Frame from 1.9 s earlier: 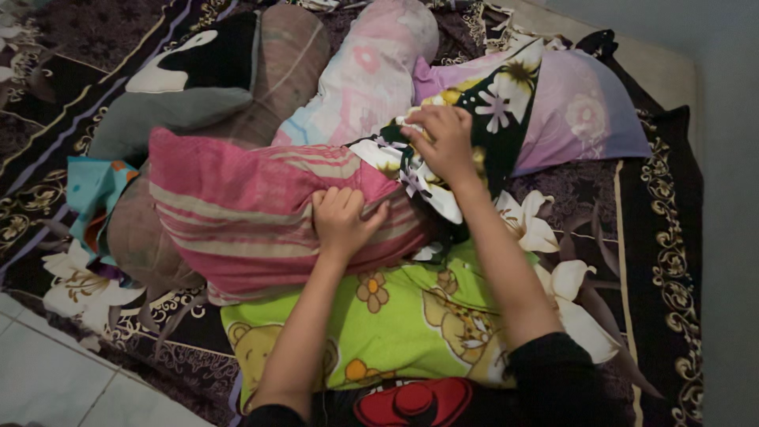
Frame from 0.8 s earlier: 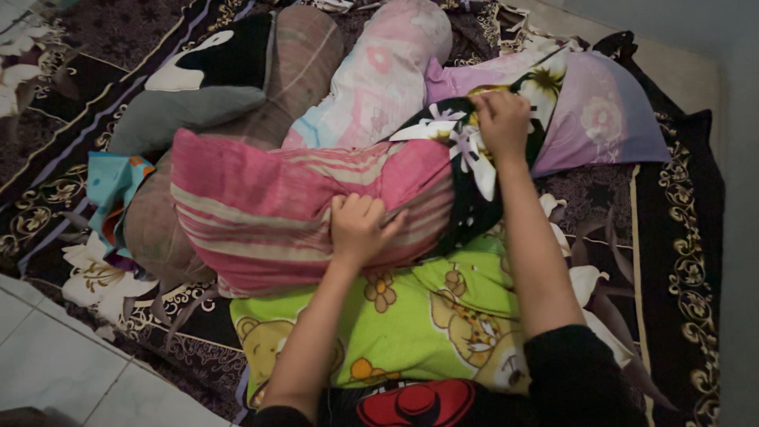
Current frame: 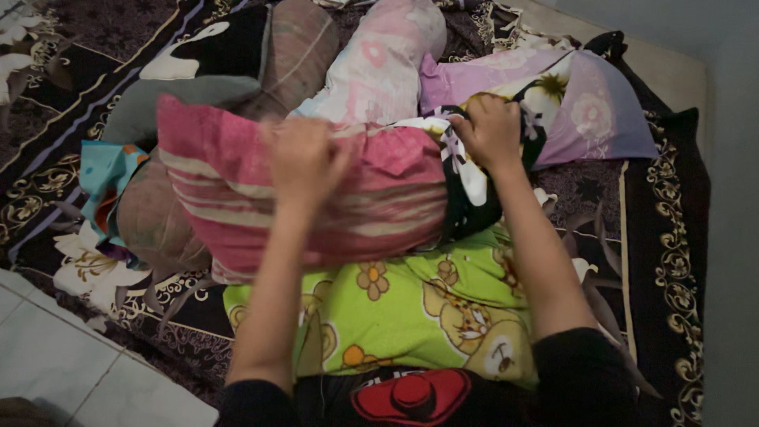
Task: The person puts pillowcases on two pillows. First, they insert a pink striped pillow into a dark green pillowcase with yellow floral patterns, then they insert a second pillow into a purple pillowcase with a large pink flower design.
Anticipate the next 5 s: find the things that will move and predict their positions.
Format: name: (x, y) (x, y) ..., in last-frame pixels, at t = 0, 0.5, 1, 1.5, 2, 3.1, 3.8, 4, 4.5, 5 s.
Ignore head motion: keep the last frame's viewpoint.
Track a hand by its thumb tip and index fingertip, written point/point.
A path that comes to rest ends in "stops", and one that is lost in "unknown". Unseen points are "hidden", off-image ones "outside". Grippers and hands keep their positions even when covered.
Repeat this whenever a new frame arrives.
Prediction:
pink striped pillow: (311, 199) (325, 198) (301, 157) (299, 201) (288, 211) (294, 223) (295, 219) (295, 218) (295, 218) (298, 224)
dark green floral pillowcase: (489, 148) (499, 150) (507, 119) (443, 179) (457, 178) (461, 185) (462, 181) (462, 183) (469, 189) (473, 198)
left hand: (350, 139)/(326, 136) (313, 128)/(288, 149) (252, 122)/(254, 134) (319, 229)/(301, 238) (355, 130)/(323, 108) (348, 142)/(328, 127) (349, 144)/(328, 128) (348, 143)/(327, 128) (350, 147)/(328, 130) (352, 149)/(333, 133)
right hand: (449, 119)/(468, 112) (475, 108)/(490, 121) (507, 146)/(511, 163) (433, 231)/(449, 233) (380, 131)/(388, 117) (402, 132)/(402, 126) (404, 133)/(405, 132) (402, 135)/(404, 135) (352, 128)/(358, 129) (379, 136)/(378, 131)

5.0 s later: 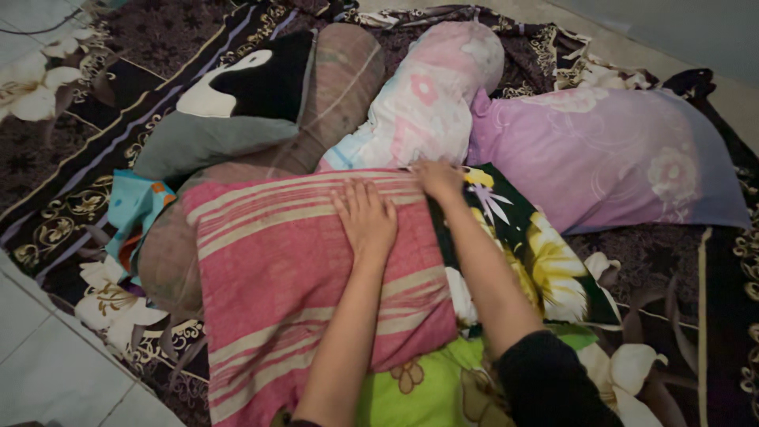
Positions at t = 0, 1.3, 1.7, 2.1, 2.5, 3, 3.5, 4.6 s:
pink striped pillow: (323, 280) (325, 291) (242, 234) (259, 245) (264, 251) (260, 242) (261, 238) (271, 248)
dark green floral pillowcase: (516, 251) (534, 233) (501, 203) (485, 216) (486, 217) (484, 216) (481, 220) (496, 223)
left hand: (387, 199)/(367, 181) (379, 189)/(367, 208) (346, 211)/(333, 234) (368, 238)/(357, 256) (373, 188)/(354, 193) (365, 193)/(355, 191) (367, 197)/(355, 201) (371, 205)/(361, 200)
right hand: (416, 174)/(415, 167) (443, 158)/(458, 173) (447, 229)/(457, 246) (441, 228)/(453, 239) (451, 228)/(458, 231) (414, 192)/(426, 171) (431, 191)/(438, 178) (510, 170)/(518, 163)

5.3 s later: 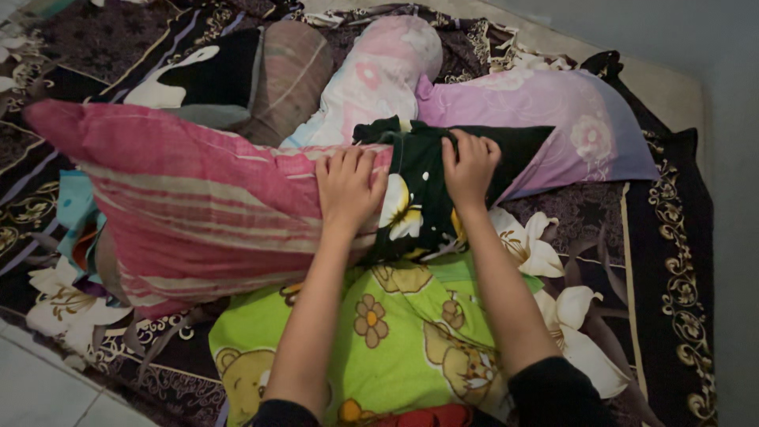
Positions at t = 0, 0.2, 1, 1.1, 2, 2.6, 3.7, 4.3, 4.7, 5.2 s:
pink striped pillow: (237, 213) (235, 212) (233, 215) (232, 214) (234, 215) (233, 219) (240, 232) (240, 238) (262, 299) (277, 295)
dark green floral pillowcase: (439, 184) (435, 184) (436, 184) (436, 184) (448, 192) (450, 191) (464, 189) (463, 192) (463, 224) (474, 228)
left hand: (384, 170)/(372, 153) (382, 172)/(368, 165) (378, 177)/(366, 173) (377, 177)/(366, 174) (367, 179)/(358, 177) (372, 188)/(362, 181) (389, 204)/(380, 210) (385, 215)/(372, 213) (404, 294)/(393, 293) (333, 191)/(309, 192)
right hand: (445, 140)/(452, 133) (455, 149)/(459, 137) (497, 153)/(513, 150) (497, 150)/(511, 150) (545, 185)/(561, 186) (464, 145)/(467, 141) (508, 146)/(508, 148) (486, 139)/(499, 146) (421, 176)/(434, 159) (441, 191)/(451, 185)

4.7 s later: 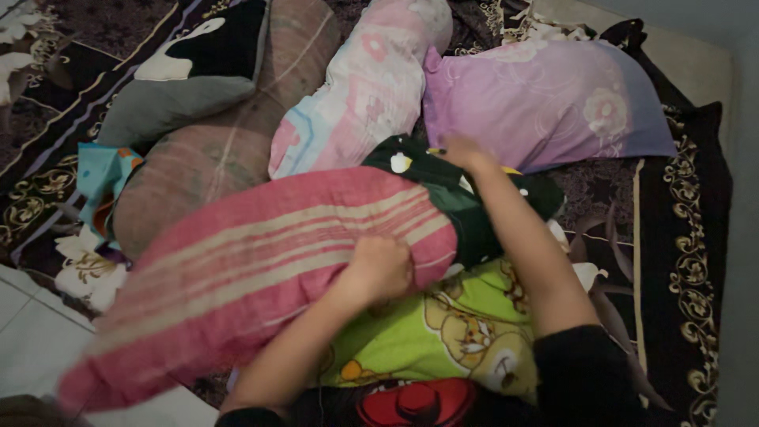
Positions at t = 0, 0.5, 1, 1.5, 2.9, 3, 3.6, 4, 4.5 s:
pink striped pillow: (267, 267) (282, 267) (307, 270) (278, 248) (264, 262) (263, 264) (260, 269) (261, 272) (265, 264)
dark green floral pillowcase: (468, 199) (480, 204) (469, 195) (448, 192) (437, 199) (435, 202) (425, 203) (427, 205) (446, 202)
left hand: (407, 265)/(396, 265) (337, 163)/(314, 165) (331, 167)/(310, 183) (298, 178)/(282, 193) (337, 140)/(331, 150) (332, 143)/(327, 154) (330, 153)/(322, 164) (330, 152)/(324, 166) (322, 158)/(319, 172)
right hand: (427, 150)/(440, 133) (447, 166)/(457, 161) (475, 160)/(481, 170) (438, 198)/(448, 209) (435, 186)/(446, 191) (439, 133)/(458, 133) (395, 128)/(399, 124) (412, 112)/(417, 114) (504, 90)/(503, 86)

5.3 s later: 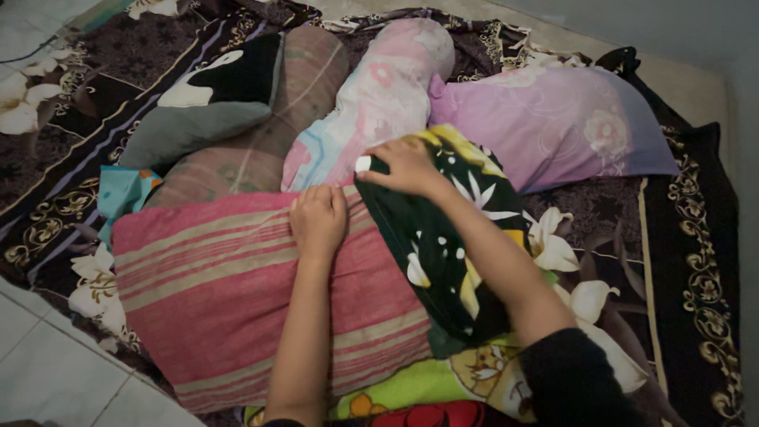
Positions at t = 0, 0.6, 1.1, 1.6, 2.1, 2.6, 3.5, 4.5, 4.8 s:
pink striped pillow: (279, 294) (278, 294) (283, 296) (293, 289) (291, 289) (281, 283) (268, 283) (266, 265) (267, 264)
dark green floral pillowcase: (448, 235) (449, 241) (464, 242) (480, 247) (479, 242) (473, 247) (477, 239) (472, 198) (473, 200)
left hand: (339, 186)/(332, 199) (343, 187)/(336, 198) (348, 190)/(339, 201) (364, 208)/(352, 223) (352, 200)/(341, 213) (346, 179)/(329, 164) (423, 298)/(417, 255) (412, 206)/(397, 207) (412, 208)/(397, 208)
right hand: (364, 178)/(369, 149) (383, 173)/(389, 160) (397, 162)/(404, 149) (442, 133)/(447, 125) (445, 139)/(451, 129) (435, 160)/(443, 146) (446, 232)/(456, 219) (447, 229)/(452, 224) (462, 230)/(465, 226)

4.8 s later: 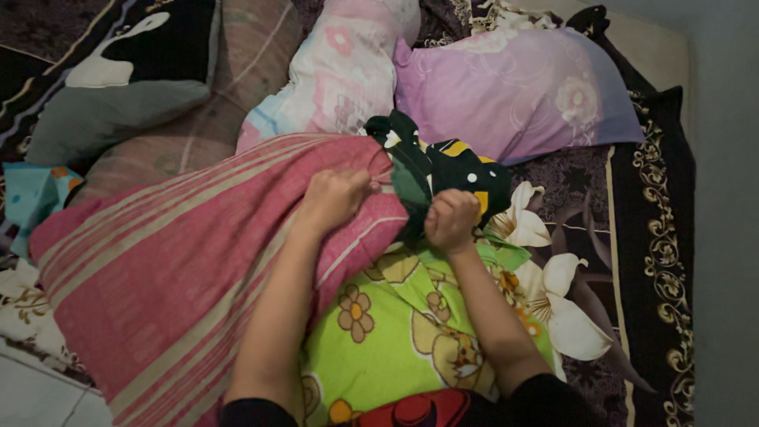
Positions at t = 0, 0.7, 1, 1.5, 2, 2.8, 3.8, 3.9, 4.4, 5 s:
pink striped pillow: (219, 259) (227, 263) (236, 271) (232, 252) (253, 237) (241, 206) (235, 185) (236, 183) (236, 187) (242, 190)
dark green floral pillowcase: (441, 176) (457, 168) (459, 165) (455, 157) (528, 156) (440, 183) (456, 187) (456, 187) (462, 195) (468, 198)
left hand: (377, 187)/(362, 188) (390, 211)/(382, 191) (369, 283)/(342, 240) (325, 240)/(316, 224) (201, 160)/(191, 141) (315, 127)/(290, 99) (325, 159)/(301, 131) (324, 159)/(302, 129) (328, 159)/(304, 133) (330, 163)/(314, 138)
right hand: (431, 207)/(435, 203) (462, 201)/(469, 195) (475, 193)/(510, 176) (482, 156)/(490, 156) (647, 44)/(683, 11) (435, 80)/(451, 83) (401, 111)/(423, 87) (384, 117)/(406, 88) (413, 130)/(419, 113) (395, 194)/(413, 162)

